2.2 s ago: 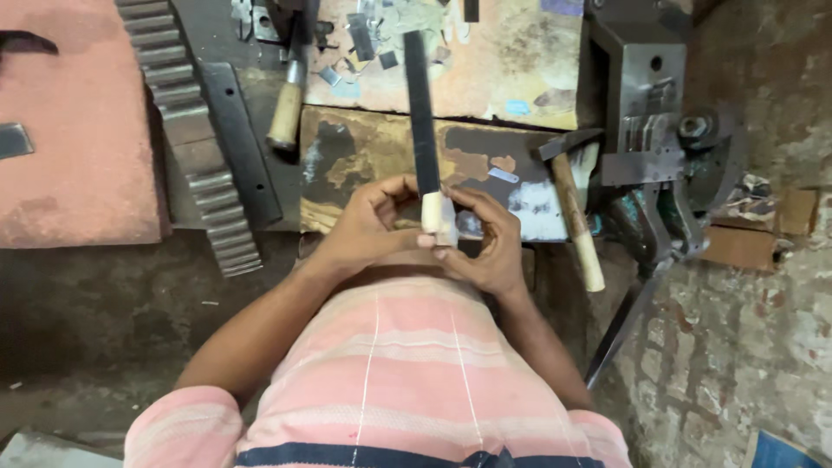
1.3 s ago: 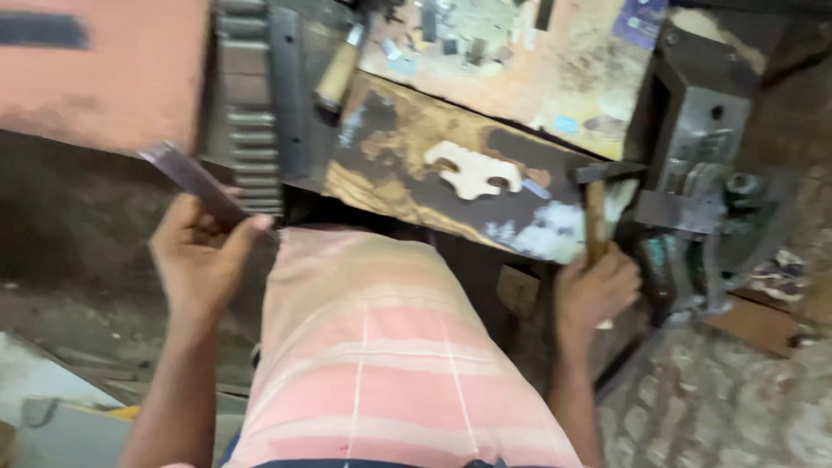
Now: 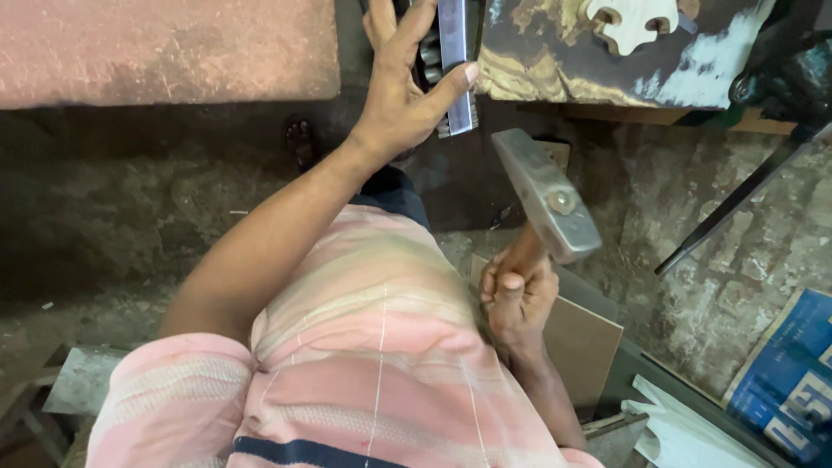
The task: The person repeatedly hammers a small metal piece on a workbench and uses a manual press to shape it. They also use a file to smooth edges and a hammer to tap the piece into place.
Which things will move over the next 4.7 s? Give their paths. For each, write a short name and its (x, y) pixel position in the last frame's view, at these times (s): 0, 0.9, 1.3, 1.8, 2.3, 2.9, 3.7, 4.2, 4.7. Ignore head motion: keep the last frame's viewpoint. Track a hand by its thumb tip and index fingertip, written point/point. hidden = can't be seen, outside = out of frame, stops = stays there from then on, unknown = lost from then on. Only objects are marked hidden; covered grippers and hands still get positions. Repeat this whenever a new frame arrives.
long steel strip: (454, 42) (451, 41) (448, 37) (443, 35) (454, 32) (452, 36) (456, 42) (456, 58) (608, 65)
wooden-handled hammer: (530, 244) (536, 256) (522, 253) (538, 253) (502, 228) (503, 226) (540, 279) (541, 220) (706, 106)
left hand: (470, 72)/outside (470, 71)/outside (464, 70)/outside (462, 68)/outside (470, 73)/outside (470, 78)/outside (472, 81)/outside (484, 80)/outside (638, 86)/(625, 75)
right hand: (512, 272)/(501, 255) (510, 278)/(499, 262) (486, 264)/(480, 269) (515, 272)/(496, 261) (490, 251)/(484, 271) (504, 263)/(490, 278) (521, 285)/(503, 269) (548, 232)/(530, 243) (717, 115)/(754, 89)

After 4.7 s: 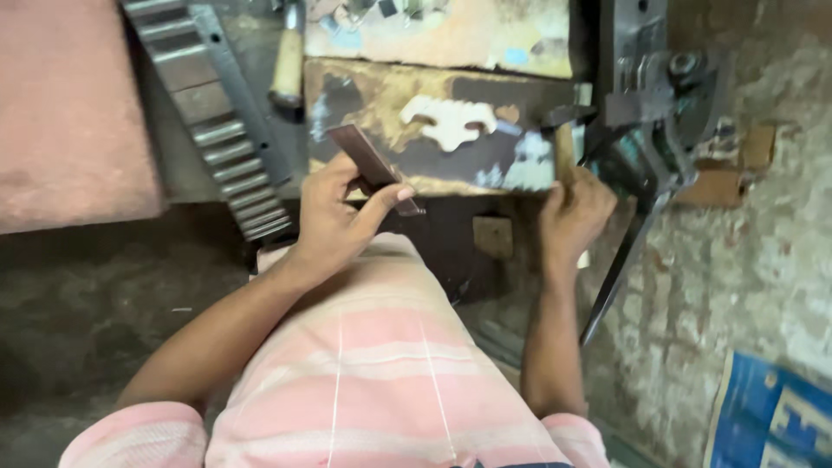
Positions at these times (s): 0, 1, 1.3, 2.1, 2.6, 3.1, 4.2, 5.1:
long steel strip: (374, 169) (399, 100) (394, 115) (390, 110) (345, 185) (197, 154) (236, 145) (237, 147)
white notched template: (449, 120) (462, 131) (463, 134) (458, 128) (462, 111) stops
wooden-handled hammer: (568, 169) (568, 173) (568, 173) (568, 173) (568, 173) (594, 163) (364, 301) (343, 299)
left hand: (405, 184)/(395, 175) (448, 140)/(448, 93) (447, 141)/(445, 118) (447, 140)/(443, 111) (384, 191)/(368, 167) (250, 177)/(163, 123) (264, 181)/(206, 111) (268, 182)/(208, 108)
right hand: (550, 184)/(569, 163) (467, 113)/(462, 98) (457, 155)/(463, 107) (460, 149)/(466, 113) (446, 203)/(443, 184) (569, 166)/(575, 172) (308, 341)/(324, 324) (298, 338)/(316, 337)

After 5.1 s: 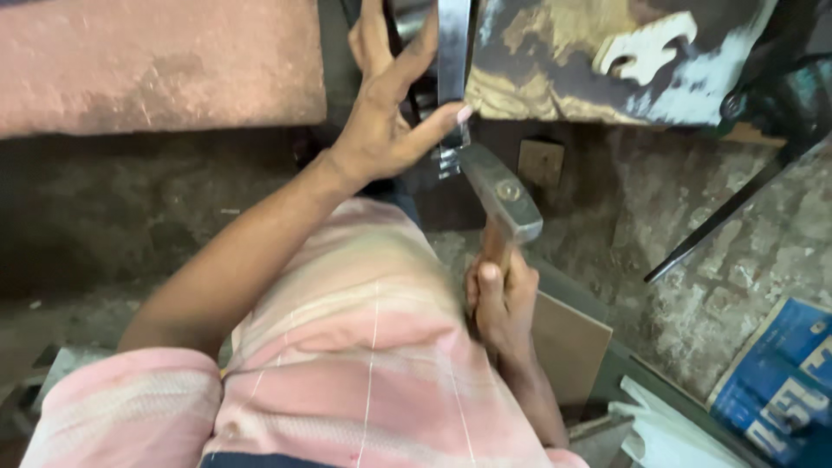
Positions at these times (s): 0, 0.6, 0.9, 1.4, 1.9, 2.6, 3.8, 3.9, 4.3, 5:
long steel strip: (452, 65) (454, 60) (447, 61) (436, 62) (256, 44) (456, 48) (542, 57) (546, 54) (553, 44) (566, 25)
white notched template: (643, 47) (643, 47) (643, 47) (643, 47) (643, 47) (643, 47) (588, 78) (592, 78) (600, 73) (610, 69)
wooden-handled hammer: (498, 241) (512, 255) (505, 244) (514, 232) outside (720, 109) (718, 99) stops
left hand: (467, 109)/(442, 14) (463, 106)/(442, 11) (461, 109)/(440, 11) (450, 111)/(423, 30) (235, 131)/(270, 83) (470, 77)/(454, 38) (584, 68)/(586, 50) (593, 66)/(592, 49) (601, 53)/(602, 34) (597, 52)/(603, 35)
right hand: (495, 276)/(483, 276) (506, 282)/(486, 284) (503, 275)/(485, 273) (507, 258)/(493, 253) outside (702, 73)/(718, 78) (600, 101)/(607, 34) (602, 100)/(609, 36) (606, 88)/(620, 29) (702, 58)/(713, 40)

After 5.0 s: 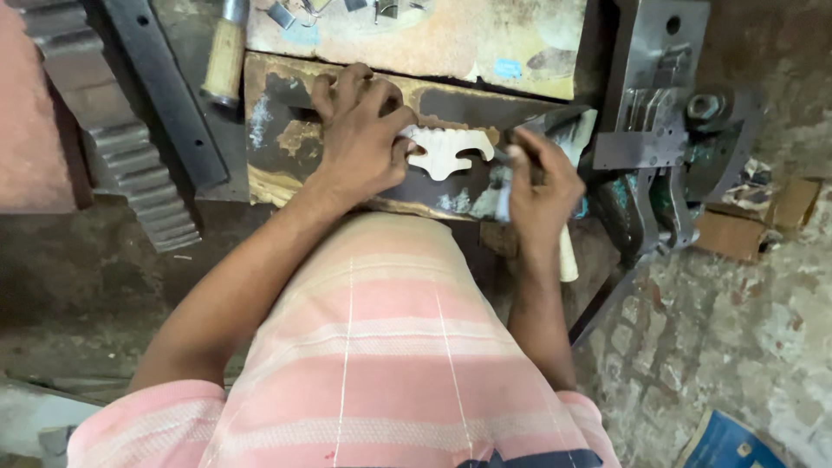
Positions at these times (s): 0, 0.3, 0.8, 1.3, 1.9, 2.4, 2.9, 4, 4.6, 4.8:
long steel strip: (370, 121) (366, 119) (364, 118) (367, 119) (371, 117) (369, 121) (381, 107) (646, 72) (660, 68) (656, 71)
white notched template: (445, 148) (443, 149) (442, 145) (446, 140) (451, 138) (452, 139) (449, 140) (400, 150) stops
small bluish metal scriber: (502, 155) (494, 162) (473, 169) (410, 137) (412, 130) (413, 133) (519, 147) (436, 173) stops
long metal press lever: (601, 306) (601, 306) (601, 306) (601, 306) (601, 306) (601, 306) (601, 306) (525, 328) (544, 376) (540, 378)
left hand: (410, 141)/(412, 126) (408, 139)/(410, 125) (412, 143)/(406, 115) (410, 144)/(404, 108) (414, 146)/(407, 107) (407, 145)/(402, 108) (416, 150)/(401, 109) (640, 91)/(661, 77) (625, 83)/(666, 65) (631, 79)/(660, 70)
right hand: (505, 148)/(516, 129) (499, 165)/(503, 155) (451, 178)/(463, 146) (414, 150)/(410, 142) (411, 148)/(412, 141) (405, 147)/(407, 141) (511, 153)/(520, 137) (517, 359)/(526, 368) (533, 377)/(544, 383) (543, 399)/(554, 406)

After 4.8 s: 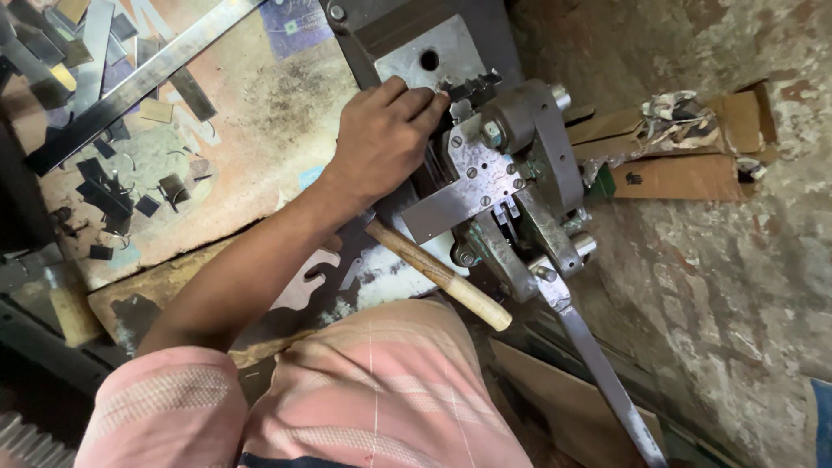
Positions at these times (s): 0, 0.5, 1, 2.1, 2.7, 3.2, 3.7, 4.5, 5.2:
long steel strip: (439, 99) (441, 90) (415, 92) hidden hidden hidden outside outside outside
white notched template: (304, 278) (304, 278) (304, 278) (317, 280) (312, 294) (323, 313) stops
wooden-handled hammer: (422, 263) (422, 263) (422, 263) (422, 263) (422, 263) (422, 263) (344, 228) outside outside
long metal press lever: (611, 387) (606, 373) (570, 340) (594, 309) stops
left hand: (423, 122)/(442, 96) (415, 108)/(435, 95) (405, 94)/(430, 86) (294, 301)/(279, 276) (299, 304)/(289, 283) (204, 376)/(195, 363) outside outside outside
right hand: (619, 416)/(640, 418) (617, 414)/(636, 426) (572, 377)/(592, 380) (322, 309)/(291, 273) (315, 312)/(302, 281) (366, 279)/(371, 249) (294, 242)/(317, 229) outside outside

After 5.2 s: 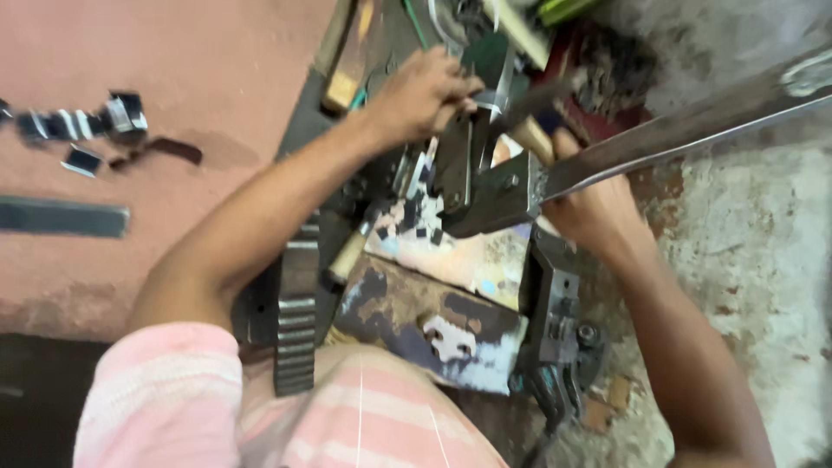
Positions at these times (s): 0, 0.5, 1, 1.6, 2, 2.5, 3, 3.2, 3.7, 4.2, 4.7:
long steel strip: (471, 94) (465, 217) (448, 279) (439, 285) (442, 285) (445, 286) (460, 272) (380, 310) (306, 287) (318, 271) (319, 275)
white notched template: (450, 338) (450, 338) (475, 310) (468, 310) (470, 310) (477, 310) (458, 309) stops
wooden-handled hammer: (539, 143) (523, 262) (512, 305) (512, 305) (512, 305) (512, 305) (512, 305) (512, 305) (516, 300) (382, 419) (342, 416)
left hand: (477, 99)/(484, 86) (455, 225)/(490, 210) (457, 294)/(467, 276) (457, 299)/(464, 288) (458, 301)/(465, 288) (461, 299)/(469, 288) (474, 300)/(460, 276) (404, 306)/(389, 285) (326, 286)/(305, 231) (329, 279)/(316, 216) (327, 278)/(322, 224)
right hand: (555, 181)/(557, 165) (522, 277)/(525, 269) (489, 322)/(510, 303) (457, 322)/(477, 291) (458, 322)/(475, 297) (465, 315)/(477, 296) (479, 321)/(477, 321) (427, 347)/(422, 341) (516, 306)/(509, 316) (328, 430)/(339, 429) (312, 448)/(308, 444)

